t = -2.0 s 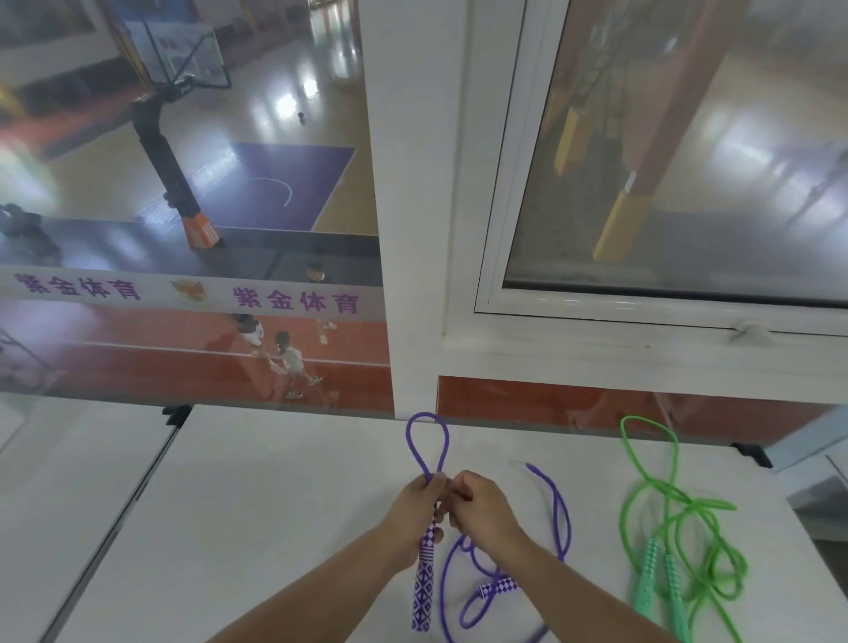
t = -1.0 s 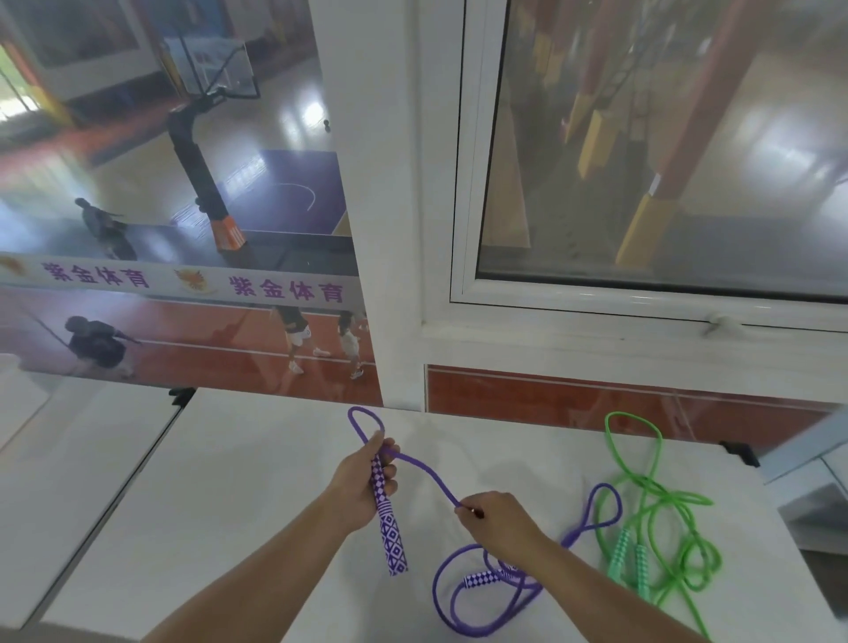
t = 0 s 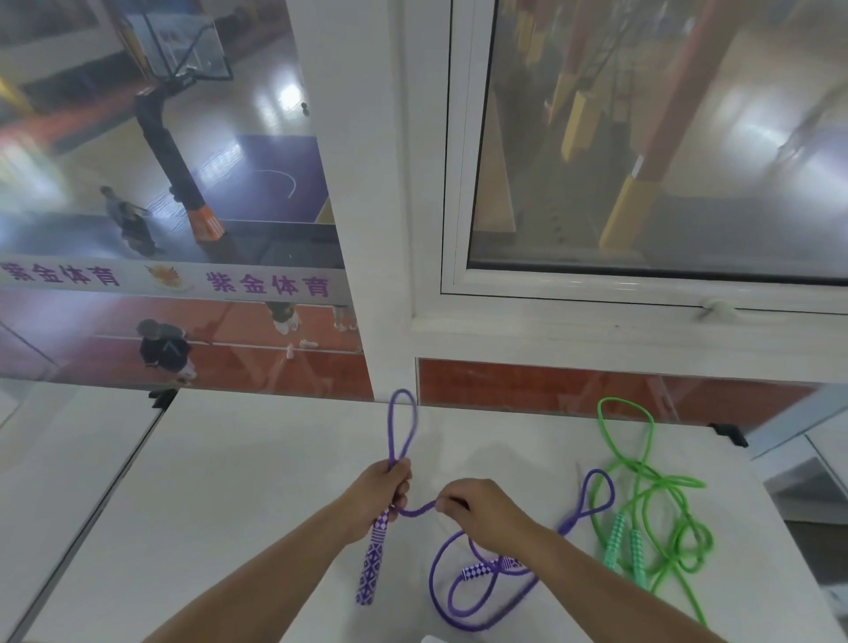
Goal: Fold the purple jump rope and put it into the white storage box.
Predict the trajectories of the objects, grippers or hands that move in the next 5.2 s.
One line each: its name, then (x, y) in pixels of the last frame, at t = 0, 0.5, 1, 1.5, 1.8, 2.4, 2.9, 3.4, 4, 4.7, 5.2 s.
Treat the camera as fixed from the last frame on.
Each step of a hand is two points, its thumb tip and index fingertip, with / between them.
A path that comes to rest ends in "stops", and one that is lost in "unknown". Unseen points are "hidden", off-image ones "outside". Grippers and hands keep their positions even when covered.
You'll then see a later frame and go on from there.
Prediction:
purple jump rope: (457, 530) (454, 525) (442, 503) (432, 518) (432, 519) (438, 520) (433, 510) (437, 527) (435, 486) (440, 497) (429, 474)
left hand: (409, 461)/(409, 480) (427, 491)/(429, 503) (371, 457)/(380, 464) (404, 479)/(414, 482) (410, 481)/(422, 492) (398, 489)/(406, 490) (379, 473)/(386, 482) (418, 470)/(428, 486) (357, 438)/(363, 442) (450, 499)/(435, 514) (367, 444)/(367, 458)
right hand: (439, 500)/(442, 516) (443, 477)/(463, 493) (474, 460)/(466, 470) (455, 472)/(442, 480) (447, 479)/(439, 494) (450, 500)/(453, 519) (477, 481)/(467, 495) (436, 496)/(434, 516) (472, 496)/(471, 507) (457, 480)/(464, 488) (486, 459)/(500, 473)

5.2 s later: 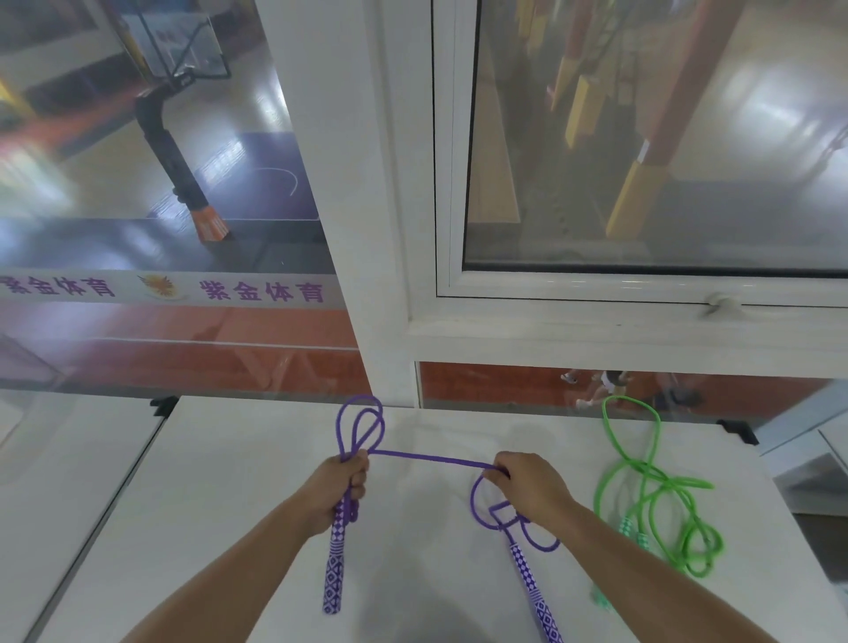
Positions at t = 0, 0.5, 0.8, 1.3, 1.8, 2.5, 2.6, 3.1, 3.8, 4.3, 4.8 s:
purple jump rope: (427, 484) (398, 472) (376, 455) (419, 503) (429, 522) (428, 497) (423, 499) (420, 501) (455, 518) (403, 488) (428, 513)
left hand: (364, 455)/(363, 469) (308, 432)/(314, 446) (242, 436)/(249, 443) (243, 459)/(245, 470) (363, 463)/(354, 480) (337, 447)/(342, 463) (365, 456)/(373, 475) (375, 453)/(388, 473) (440, 483)/(444, 507) (343, 470)/(343, 477) (419, 484)/(429, 497)
right hand: (485, 467)/(499, 481) (494, 477)/(491, 483) (558, 444)/(555, 456) (595, 469)/(590, 479) (506, 486)/(520, 483) (448, 465)/(439, 479) (421, 474)/(413, 488) (418, 494)/(415, 512) (441, 464)/(446, 477) (508, 456)/(522, 474) (433, 496)/(425, 516)

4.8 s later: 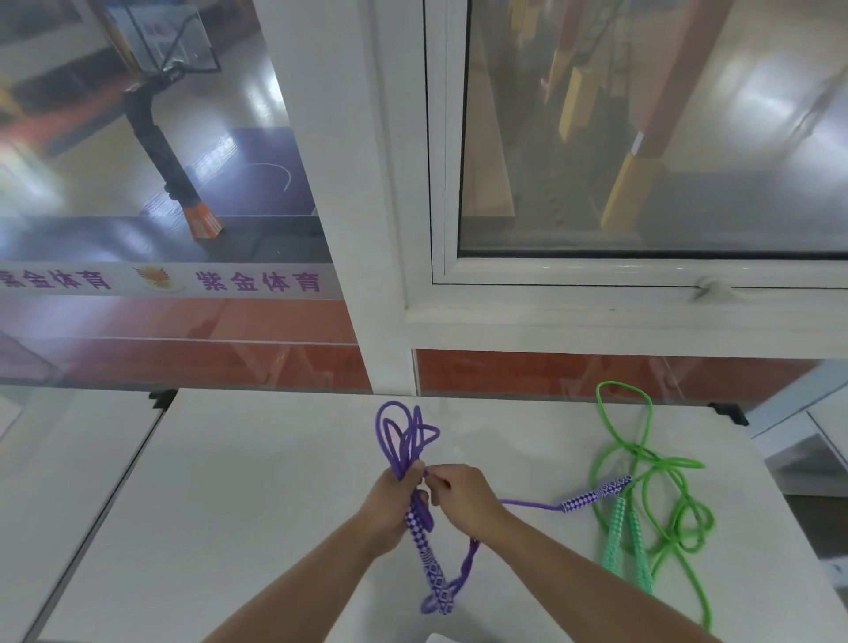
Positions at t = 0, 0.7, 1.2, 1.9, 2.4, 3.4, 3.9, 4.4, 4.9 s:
purple jump rope: (427, 493) (385, 479) (427, 505) (355, 466) (425, 506) (432, 508) (380, 486) (469, 492) (437, 466)
left hand: (418, 466)/(428, 478) (376, 455)/(375, 458) (436, 512)/(433, 521) (338, 450)/(341, 457) (418, 474)/(436, 481) (436, 492)/(447, 498) (382, 483)/(386, 487) (447, 517)/(442, 511) (402, 479)/(402, 468)
right hand: (431, 476)/(424, 496) (461, 501)/(464, 513) (455, 487)/(482, 492) (520, 456)/(518, 472) (431, 479)/(424, 488) (439, 488)/(448, 495) (455, 491)/(460, 500) (460, 455)/(456, 465) (442, 488)/(452, 494)

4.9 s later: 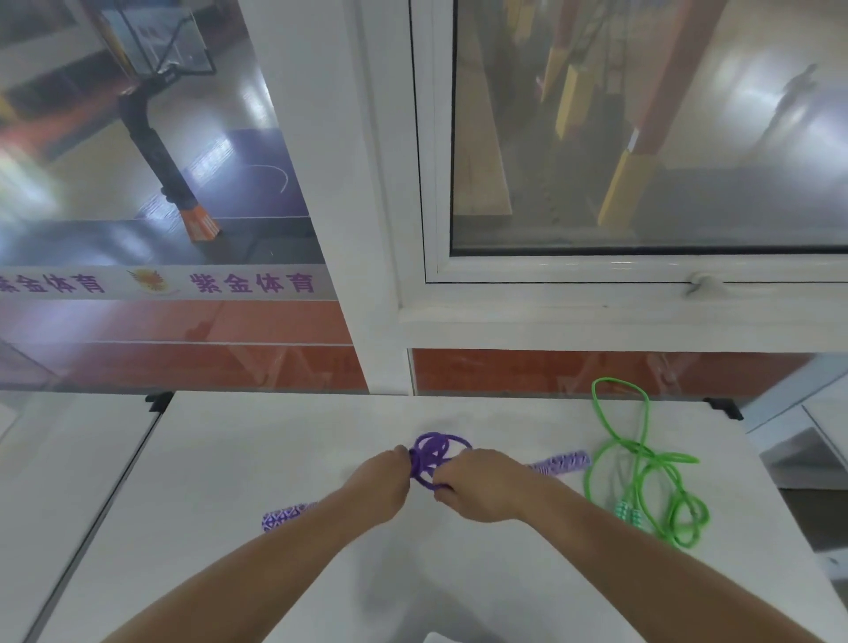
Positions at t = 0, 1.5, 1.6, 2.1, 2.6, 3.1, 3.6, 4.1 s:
purple jump rope: (431, 464) (427, 495) (426, 497) (441, 485) (427, 478) (425, 468) (423, 466) (431, 474)
left hand: (396, 477)/(397, 467) (433, 448)/(441, 477) (433, 449)/(441, 485) (447, 474)/(455, 500) (434, 467)/(443, 481) (436, 484)/(435, 483) (419, 472)/(419, 476) (433, 471)/(433, 478)
right hand: (435, 486)/(445, 491) (421, 493)/(414, 506) (422, 491)/(415, 508) (444, 474)/(438, 488) (432, 477)/(426, 488) (435, 460)/(430, 475) (441, 439)/(438, 452) (443, 459)/(439, 473)

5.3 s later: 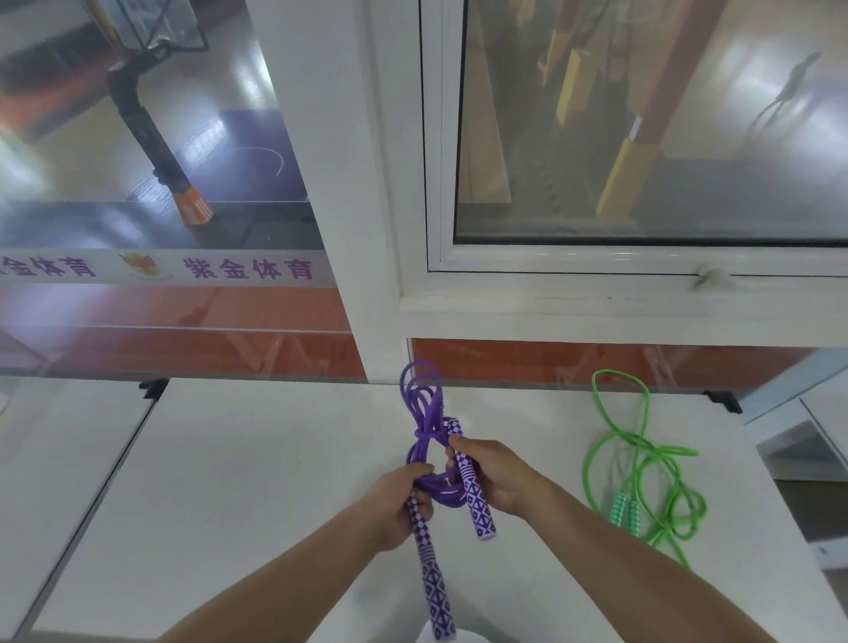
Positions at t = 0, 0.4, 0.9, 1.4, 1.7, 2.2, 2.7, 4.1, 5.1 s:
purple jump rope: (437, 475) (444, 469) (452, 483) (452, 495) (448, 502) (436, 473) (408, 444) (350, 476) (303, 495)
left hand: (435, 476)/(428, 477) (437, 487)/(435, 485) (453, 507)/(453, 505) (439, 533)/(447, 519) (431, 524)/(435, 518) (434, 489)/(441, 481) (379, 450)/(383, 442) (339, 466)/(351, 465) (229, 486)/(241, 485)
right hand: (449, 441)/(443, 456) (458, 433)/(455, 455) (465, 439)/(460, 453) (476, 444)/(473, 459) (465, 458)/(470, 464) (441, 460)/(448, 428) (457, 477)/(477, 497) (348, 527)/(344, 512) (373, 521)/(374, 510)

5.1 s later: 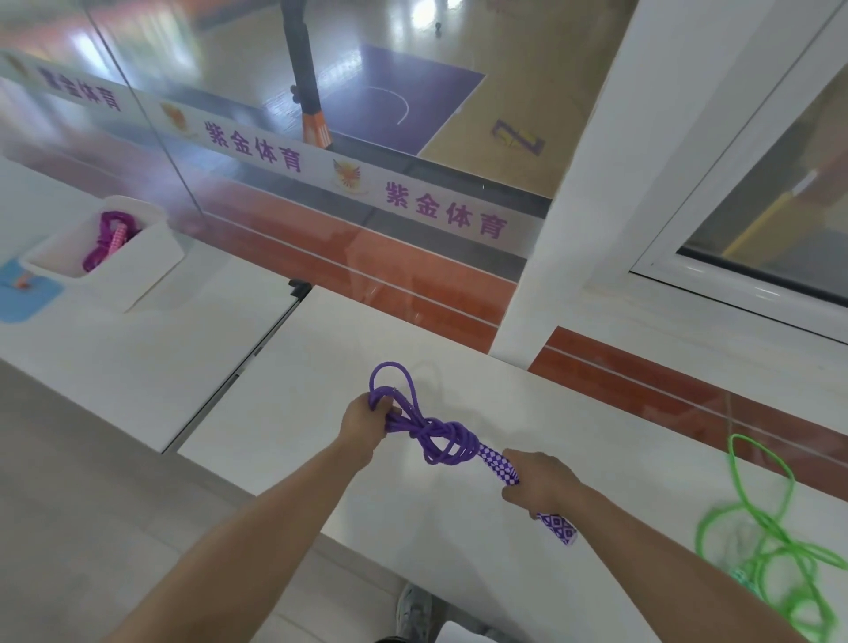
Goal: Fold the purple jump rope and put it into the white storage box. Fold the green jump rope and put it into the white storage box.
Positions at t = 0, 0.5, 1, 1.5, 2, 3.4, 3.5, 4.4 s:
purple jump rope: (448, 440) (447, 457) (344, 438) (130, 398) (35, 304) (104, 206) (113, 212) (100, 209)
left hand: (382, 404)/(392, 408) (373, 446)/(382, 441) (278, 442)/(283, 444) (117, 437)/(108, 433) (46, 353)/(36, 344) (77, 236)/(105, 227) (76, 236)/(105, 227) (92, 249)/(101, 249)
right hand: (512, 492)/(514, 482) (543, 479)/(528, 460) (443, 455)/(437, 445) (170, 406)/(178, 414) (60, 323)/(67, 316) (110, 247)/(132, 223) (116, 247)/(143, 228) (115, 264)/(118, 261)

